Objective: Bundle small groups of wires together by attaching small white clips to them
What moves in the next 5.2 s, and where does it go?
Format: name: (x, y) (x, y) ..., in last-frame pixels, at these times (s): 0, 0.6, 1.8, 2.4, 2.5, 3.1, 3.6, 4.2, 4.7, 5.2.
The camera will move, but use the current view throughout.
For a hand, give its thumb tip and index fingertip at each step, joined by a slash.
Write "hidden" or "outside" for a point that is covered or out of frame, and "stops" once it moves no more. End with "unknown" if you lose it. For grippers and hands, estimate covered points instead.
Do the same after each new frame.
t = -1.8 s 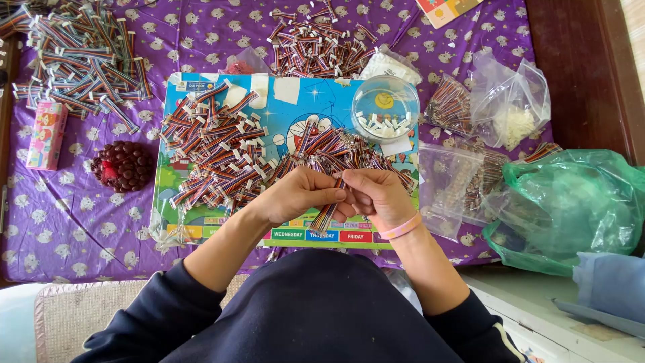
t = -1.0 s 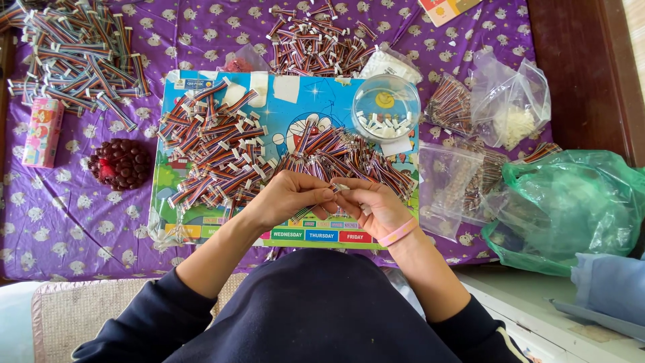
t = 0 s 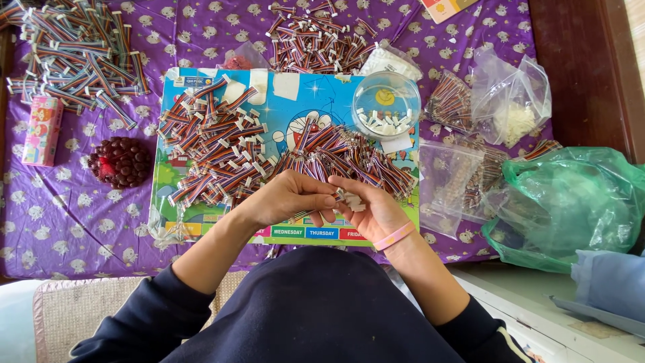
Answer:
multicolored ribbon wire: (305, 214) (302, 221) (288, 210) (285, 211) (286, 212) (287, 211) (285, 210) (315, 188) (305, 193) (265, 201)
small white connector clip: (340, 192) (337, 200) (339, 197) (336, 196) (336, 197) (334, 187) (332, 190) (339, 182) (323, 190) hidden
left hand: (336, 203)/(344, 203) (335, 212)/(343, 213) (327, 206)/(329, 211) (324, 206)/(326, 210) (325, 207)/(328, 211) (327, 193)/(333, 208) (324, 188)/(330, 198) (329, 188)/(319, 190) (316, 186)/(312, 192) (306, 176)/(303, 176)
right hand: (345, 187)/(333, 178) (342, 204)/(334, 190) (347, 199)/(338, 191) (342, 203)/(336, 195) (342, 204)/(336, 194) (334, 193)/(334, 186) (330, 198)/(331, 191) (337, 187)/(337, 181) (333, 190)/(330, 190) (376, 182)/(379, 186)

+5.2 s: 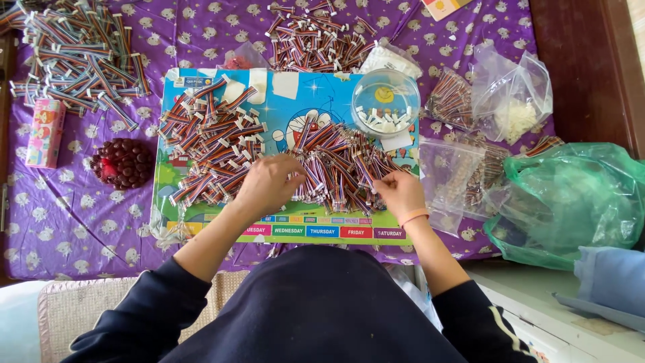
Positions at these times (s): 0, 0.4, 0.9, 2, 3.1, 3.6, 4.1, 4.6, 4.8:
multicolored ribbon wire: (265, 199) (230, 206) (230, 206) (230, 206) hidden hidden hidden hidden hidden
multicolored ribbon wire: (365, 173) (334, 168) (328, 179) (310, 209) (288, 213) stops
left hand: (306, 174)/(303, 174) (342, 176)/(340, 188) (328, 155)/(339, 158) (335, 195)/(339, 203) (327, 209)/(332, 214) (328, 209)/(332, 214) (329, 209)/(333, 214) (328, 210)/(334, 215) (324, 206)/(332, 209)
right hand: (376, 180)/(380, 183) (353, 189)/(348, 202) (344, 201)/(332, 203) (348, 187)/(338, 187) (347, 202)/(339, 191) stops

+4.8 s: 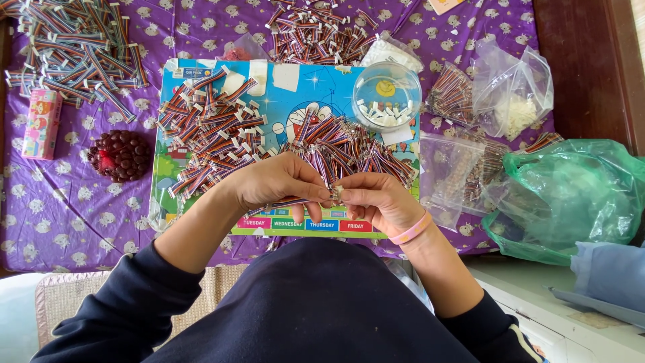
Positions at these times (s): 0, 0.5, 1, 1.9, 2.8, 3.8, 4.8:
multicolored ribbon wire: (287, 204) (293, 205) (294, 196) (289, 200) (318, 181) hidden hidden
multicolored ribbon wire: hidden hidden hidden hidden hidden (364, 170) (326, 173)
left hand: (326, 198)/(333, 201) (330, 195)/(334, 203) (322, 179)/(328, 196) (327, 185)/(335, 197) (325, 185)/(318, 193) (329, 176)/(330, 181) (331, 147)/(342, 152)
right hand: (346, 196)/(338, 185) (339, 193)/(338, 183) (337, 183)/(337, 176) (332, 191)/(335, 184) (331, 185)/(332, 181) (362, 179)/(364, 187) (347, 190)/(338, 193)

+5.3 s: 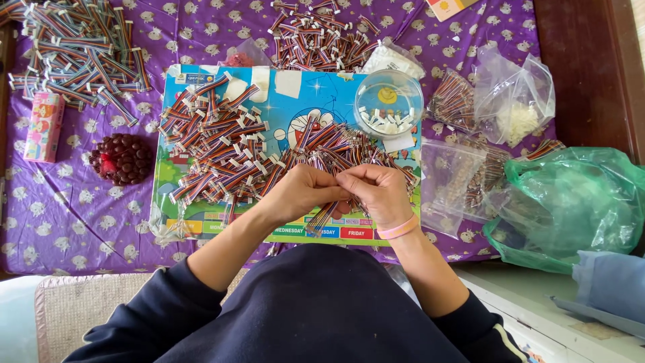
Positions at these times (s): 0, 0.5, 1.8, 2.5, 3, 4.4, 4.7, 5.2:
multicolored ribbon wire: (326, 210) (308, 205) (300, 200) (285, 202) (303, 208) (285, 210) (290, 210) (293, 201)
left hand: (346, 191)/(349, 201) (332, 188)/(340, 189) (326, 186)/(332, 188) (311, 185)/(316, 187) (334, 196)/(340, 197) (324, 204)/(327, 207) (328, 197)/(332, 204) (321, 179)/(328, 195)
right hand: (332, 177)/(329, 175) (348, 189)/(343, 173) (352, 198)/(342, 192) (356, 152)/(358, 151) (341, 190)/(335, 173) (342, 197)/(338, 191) (337, 193)/(336, 186) (336, 190)/(335, 185)

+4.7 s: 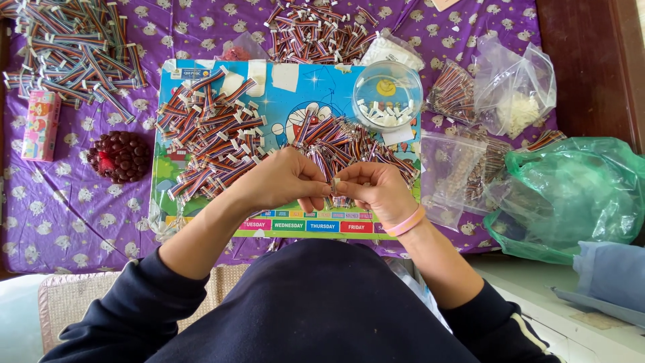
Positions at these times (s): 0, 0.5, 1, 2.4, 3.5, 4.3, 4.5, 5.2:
multicolored ribbon wire: (289, 203) (292, 194) (303, 198) (302, 185) (271, 181) hidden hidden hidden
multicolored ribbon wire: hidden hidden hidden hidden (341, 160) (330, 199) (324, 204) (305, 207)
small white connector clip: (337, 184) (335, 179) (334, 181) (322, 182) hidden hidden hidden hidden
left hand: (327, 189)/(331, 196) (320, 171)/(327, 187) (323, 177)/(327, 194) (317, 185)/(308, 197) (352, 176)/(353, 197) (348, 188)/(348, 199) (342, 185)/(342, 197) (329, 198)/(338, 200)
right hand: (336, 185)/(336, 179) (336, 182)/(334, 177) (335, 187)/(333, 181) (325, 185)/(323, 181) (339, 187)/(335, 190) (342, 162)/(336, 168) (328, 165)/(324, 167) (343, 187)/(333, 167)

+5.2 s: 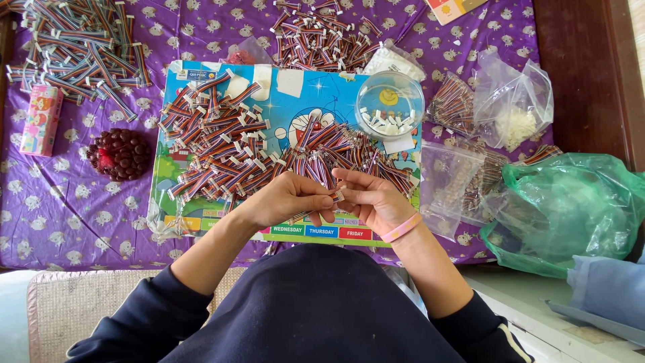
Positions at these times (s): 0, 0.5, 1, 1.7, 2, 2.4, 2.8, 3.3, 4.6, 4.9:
multicolored ribbon wire: (306, 211) (299, 214) (292, 206) (289, 207) (287, 206) (287, 205) (287, 208) (287, 212) (296, 205) (294, 205)
left hand: (331, 203)/(339, 205) (336, 208)/(345, 212) (330, 202)/(333, 208) (330, 204)/(333, 207) (327, 203)/(331, 207) (328, 204)/(331, 207) (327, 206)/(331, 209) (327, 209)/(331, 212) (329, 192)/(333, 205) (326, 188)/(331, 199)
right hand: (344, 193)/(335, 173) (344, 199)/(335, 193) (353, 196)/(344, 188) (350, 195)/(340, 187) (346, 197)/(340, 189) (345, 196)/(339, 189) (345, 199)/(339, 192) (345, 202)/(340, 196) (343, 192)/(341, 186) (337, 192)/(336, 187)

